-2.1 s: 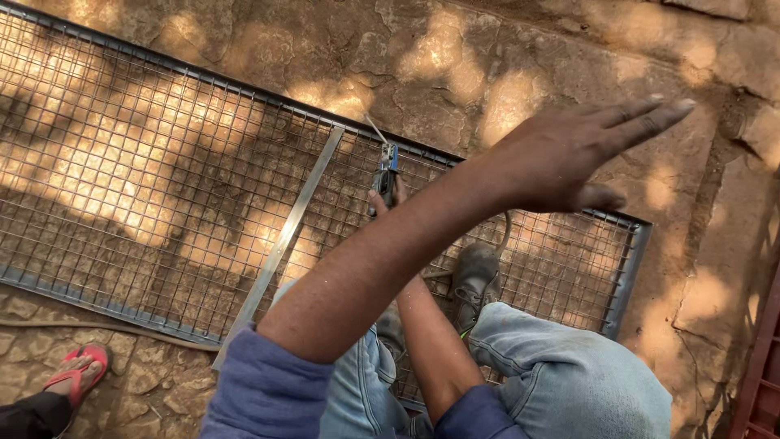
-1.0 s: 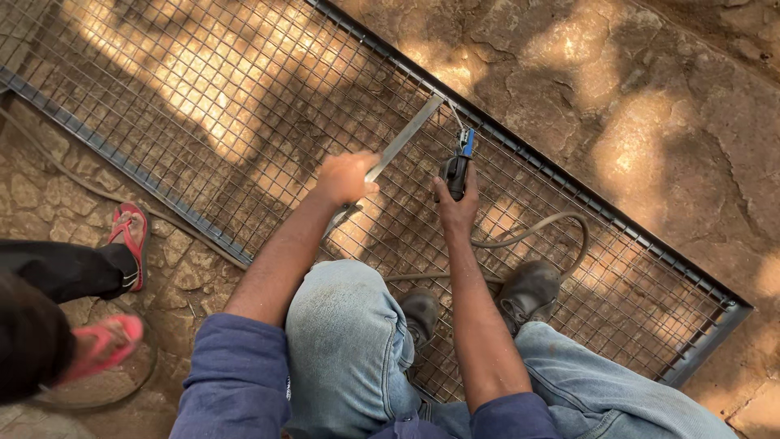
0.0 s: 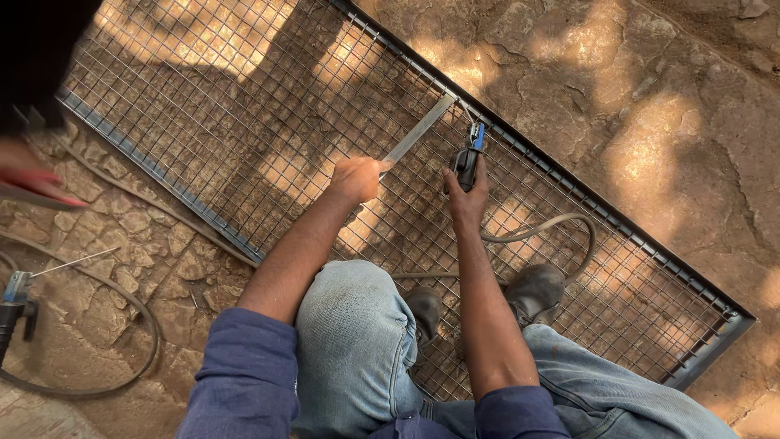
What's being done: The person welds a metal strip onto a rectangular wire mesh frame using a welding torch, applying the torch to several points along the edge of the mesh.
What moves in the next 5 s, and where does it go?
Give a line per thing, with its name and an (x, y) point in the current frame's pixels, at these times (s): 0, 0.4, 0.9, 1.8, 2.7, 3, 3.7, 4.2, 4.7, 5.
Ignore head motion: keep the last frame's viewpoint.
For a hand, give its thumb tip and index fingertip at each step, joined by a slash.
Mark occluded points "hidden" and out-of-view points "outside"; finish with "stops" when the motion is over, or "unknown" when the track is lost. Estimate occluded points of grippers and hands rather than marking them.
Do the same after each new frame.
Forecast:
flat metal strip: (377, 174) (377, 175) (375, 176) (375, 176) (371, 180) (327, 177) (315, 179) (305, 171) (312, 169) (321, 169)
left hand: (370, 177)/(390, 162) (367, 185)/(390, 165) (371, 183)/(392, 164) (365, 183)/(391, 165) (372, 188)/(382, 154) (357, 162)/(366, 142) (352, 157)/(350, 135) (349, 143)/(350, 128) (354, 138)/(352, 137) (350, 154)/(356, 135)

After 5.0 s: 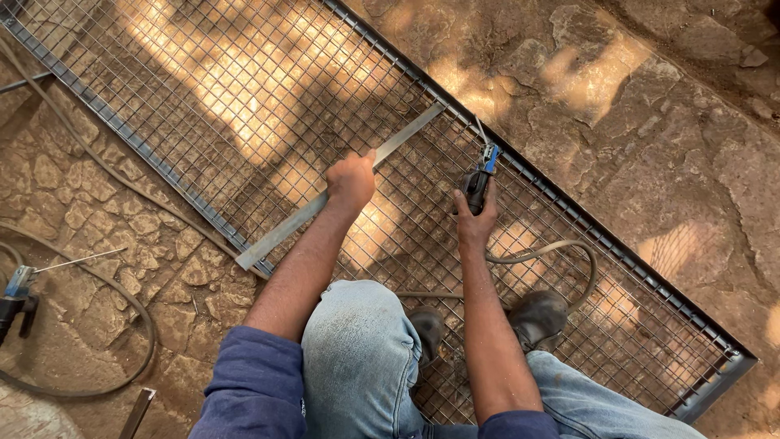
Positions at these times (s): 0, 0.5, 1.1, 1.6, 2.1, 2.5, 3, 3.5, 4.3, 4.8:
blue and black welding electrode holder: (479, 182) (462, 168) (452, 152) (452, 149) (450, 148) (448, 148) (449, 146) (455, 164) (535, 114) outside
welding cable: (575, 244) (575, 244) (575, 244) (575, 244) (575, 244) (575, 244) (575, 244) (575, 244) (541, 204) (523, 182)
left hand: (363, 171)/(370, 153) (359, 178)/(368, 165) (361, 174)/(366, 165) (365, 171)/(364, 170) (368, 166)/(361, 177) (368, 166)/(362, 177) (366, 166)/(365, 173) (367, 167)/(365, 174) (361, 173)/(360, 169) (364, 177)/(365, 177)
right hand: (454, 193)/(488, 177) (440, 184)/(472, 162) (430, 169)/(464, 144) (429, 166)/(463, 141) (429, 167)/(462, 141) (427, 169)/(460, 140) (428, 167)/(462, 136) (433, 179)/(465, 152) (503, 135)/(558, 99) outside

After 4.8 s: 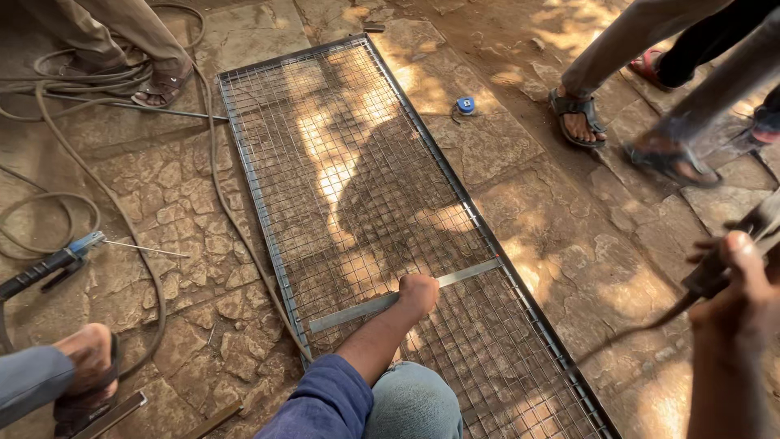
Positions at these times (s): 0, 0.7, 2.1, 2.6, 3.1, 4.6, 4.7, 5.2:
flat metal strip: (406, 296) (408, 294) (415, 277) stops
blue and black welding electrode holder: (740, 248) hidden hidden hidden hidden (698, 187) stops
welding cable: (615, 338) (569, 339) (487, 279) (489, 294) (458, 299) (479, 259) (475, 261) (439, 230)
left hand: (429, 292)/(428, 292) (420, 289)/(424, 286) (424, 366)/(418, 356) (400, 383)/(392, 387) (332, 316)/(322, 311) (403, 253)/(403, 246) (397, 260)/(396, 254) (386, 204)/(390, 173)
right hand: (733, 254)/(731, 245) outside unknown

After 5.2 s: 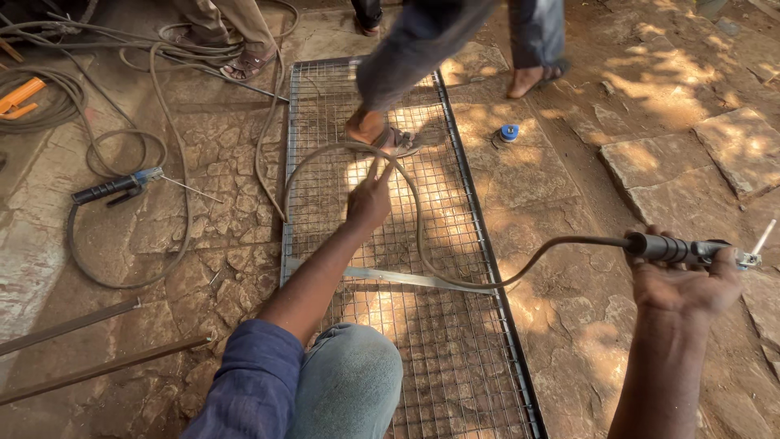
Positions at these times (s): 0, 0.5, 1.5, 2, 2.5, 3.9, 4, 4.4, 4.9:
flat metal strip: (391, 277) (391, 277) (391, 277) (400, 271) (359, 188) (381, 191) stops
blue and black welding electrode holder: (686, 251) (682, 252) (778, 293) (699, 320) hidden (438, 243) (438, 242) (446, 235) (448, 240)
welding cable: (420, 232) (428, 241) (527, 239) (500, 218) (466, 198) (409, 203) stops
left hand: (378, 194)/(388, 166) (397, 260)/(402, 247) (344, 339)/(340, 328) (364, 287)/(373, 264) (341, 190)/(351, 180) (362, 189)/(372, 184) (360, 194)/(368, 187) (360, 194)/(367, 188) (386, 198)/(399, 200)
right hand: (733, 261)/(698, 249) (722, 264)/(690, 255) outside (739, 335)/(704, 313) (721, 274)/(693, 265) (435, 233)/(440, 240) (434, 234)/(438, 242) (436, 223)/(452, 232) (435, 229)/(451, 237)

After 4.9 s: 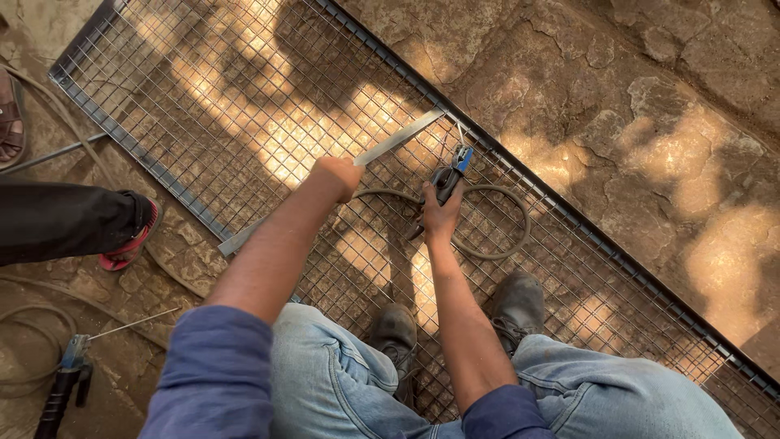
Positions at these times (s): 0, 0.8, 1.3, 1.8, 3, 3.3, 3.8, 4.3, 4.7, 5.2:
blue and black welding electrode holder: (447, 182) (455, 177) (455, 174) (458, 174) stops
left hand: (343, 186)/(355, 172) (352, 196)/(356, 160) (354, 196)/(356, 160) (353, 201)/(357, 162) (359, 198)/(353, 188) stops
right hand: (427, 183)/(446, 173) (432, 182)/(449, 173) (433, 179)/(446, 175) (435, 179)/(449, 174) (441, 185)/(454, 174) stops

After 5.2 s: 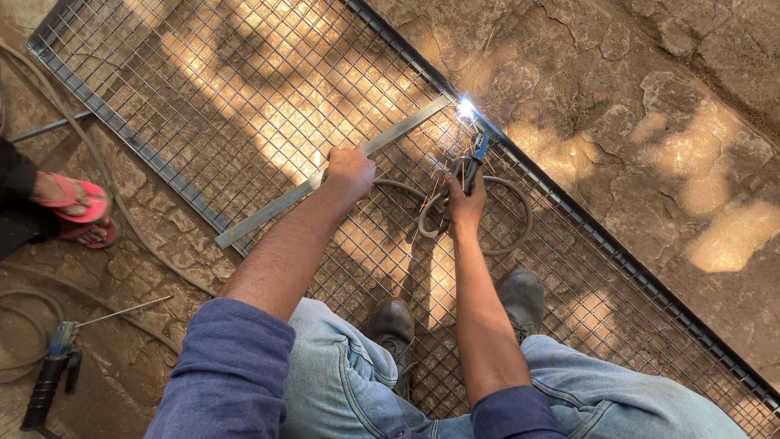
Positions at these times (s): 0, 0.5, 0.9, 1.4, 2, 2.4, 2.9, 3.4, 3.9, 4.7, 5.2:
flat metal strip: (335, 169) (335, 170) (335, 169) (333, 169) (333, 168) (330, 169) (302, 149) (304, 154) (306, 157) (312, 158) (314, 159)
blue and black welding electrode holder: (470, 167) (468, 166) (467, 164) (470, 164) (476, 166) (482, 173) (476, 167) (474, 166) (465, 162) (457, 160) (437, 130)
left hand: (360, 189)/(360, 176) (359, 190)/(358, 176) (360, 188)/(359, 176) (360, 189)/(359, 175) (360, 175)/(368, 145) (353, 158)/(355, 135) (322, 139)/(323, 128) (332, 133)/(335, 125) (334, 135)/(335, 128) (339, 143)/(345, 127) (334, 148)/(340, 131)
right hand: (449, 176)/(459, 168) (446, 176)/(463, 164) (444, 176)/(463, 164) (449, 174)/(460, 163) (454, 175)/(468, 163) (462, 182)/(477, 170) (457, 181)/(472, 164) (455, 181)/(469, 165) (446, 178)/(460, 161) (439, 174)/(451, 158) (419, 144)/(435, 126)

